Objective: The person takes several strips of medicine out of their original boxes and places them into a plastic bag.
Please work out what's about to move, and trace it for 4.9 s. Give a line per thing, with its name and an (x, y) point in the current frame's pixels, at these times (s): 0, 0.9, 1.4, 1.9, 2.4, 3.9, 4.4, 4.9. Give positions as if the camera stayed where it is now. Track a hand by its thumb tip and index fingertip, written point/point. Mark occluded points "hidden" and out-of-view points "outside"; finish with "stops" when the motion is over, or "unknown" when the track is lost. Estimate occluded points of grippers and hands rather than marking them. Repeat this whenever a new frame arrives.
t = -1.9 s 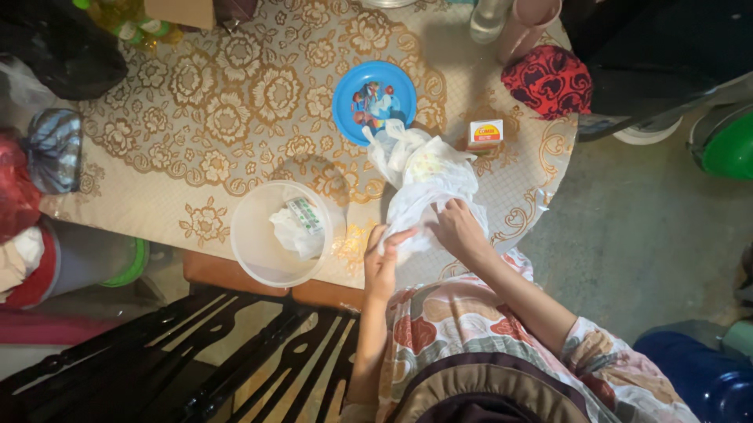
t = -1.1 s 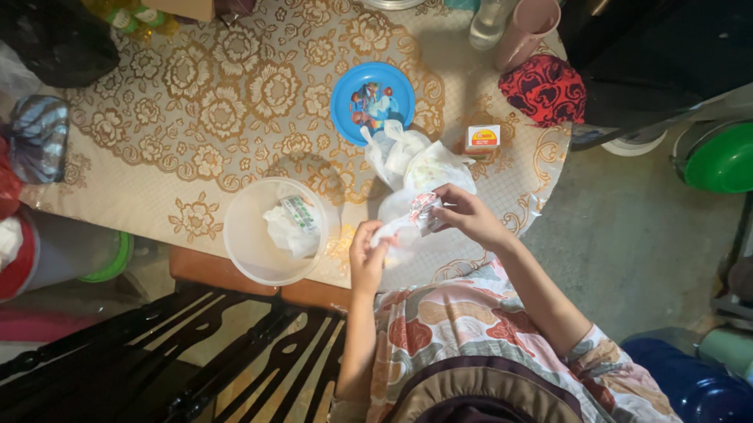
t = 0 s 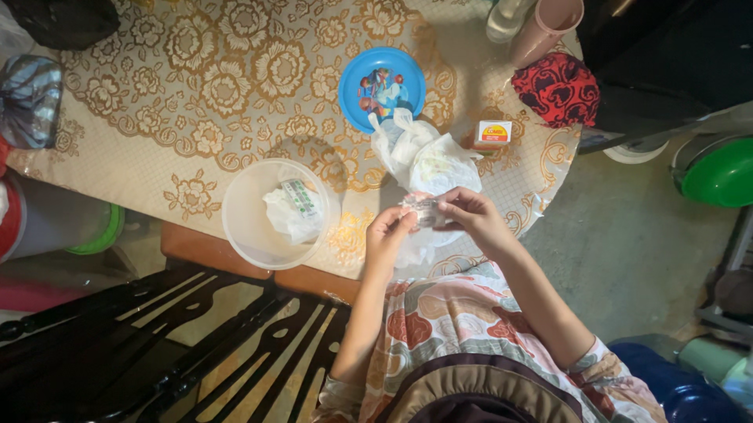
white plastic bag: (418, 244) (417, 248) (416, 248) (411, 241) (415, 247) (407, 236) (396, 228) (421, 244)
bunch of foil medicine strips: (425, 210) (408, 202) (408, 205) (413, 200) (419, 210) hidden hidden hidden
left hand: (413, 216)/(414, 210) (406, 216)/(396, 199) (404, 216)/(395, 199) (401, 225)/(405, 214) (402, 227)/(390, 202) (384, 221)/(389, 205) (365, 222)/(353, 208) (366, 226)/(380, 216)
right hand: (444, 206)/(439, 209) (445, 236)/(431, 225) (444, 230)/(434, 221) (457, 196)/(452, 194) (437, 212)/(433, 208) (412, 236)/(405, 223) (435, 221)/(435, 204) (448, 188)/(452, 199)

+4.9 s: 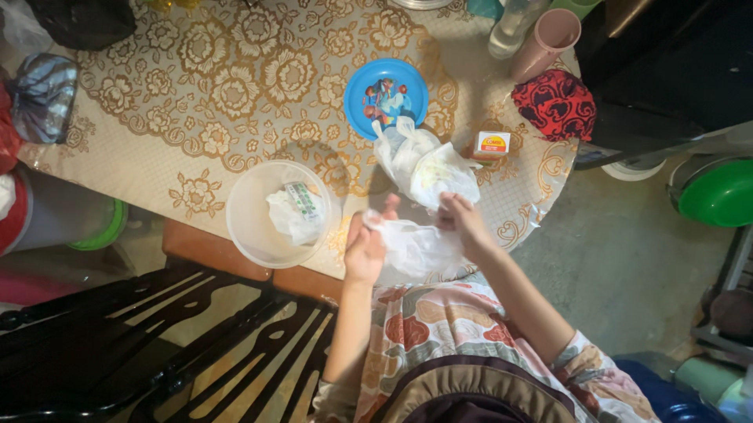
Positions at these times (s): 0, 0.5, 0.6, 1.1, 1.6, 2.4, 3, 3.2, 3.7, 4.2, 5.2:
white plastic bag: (418, 247) (420, 239) (419, 239) (417, 240) (412, 222) (353, 203) (316, 206) (320, 210) (302, 221) (298, 214) (298, 214)
left hand: (364, 227)/(377, 218) (413, 215)/(424, 216) (402, 213)/(410, 205) (400, 230)/(405, 218) (396, 233)/(411, 226) (342, 239)/(281, 225) (324, 245)/(315, 220) (319, 241)/(312, 219) (343, 216)/(337, 193) (444, 230)/(447, 217) (418, 217)/(416, 204)
right hand: (446, 193)/(449, 203) (417, 224)/(422, 192) (413, 230)/(428, 193) (426, 220)/(420, 203) (440, 210)/(434, 208) (374, 237)/(367, 185) (336, 226)/(311, 208) (338, 235)/(311, 226) (436, 213)/(430, 199) (461, 212)/(466, 197) (457, 201)/(455, 196)

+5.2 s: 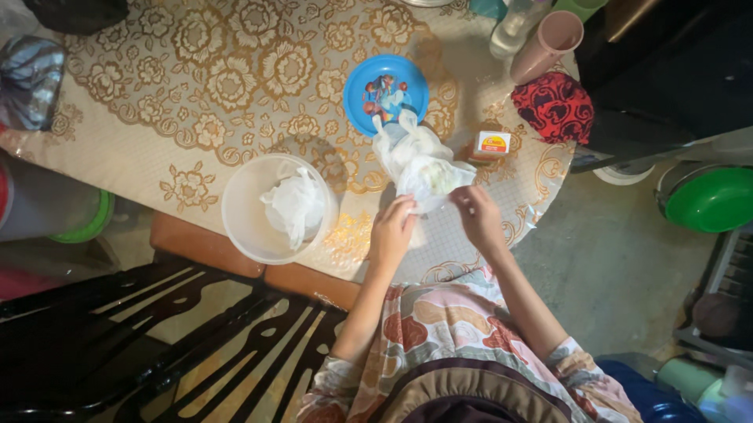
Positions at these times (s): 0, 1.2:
white plastic bag with yellowish contents: (433, 181) (423, 194)
right hand: (454, 202)/(452, 197) (424, 220)/(425, 208)

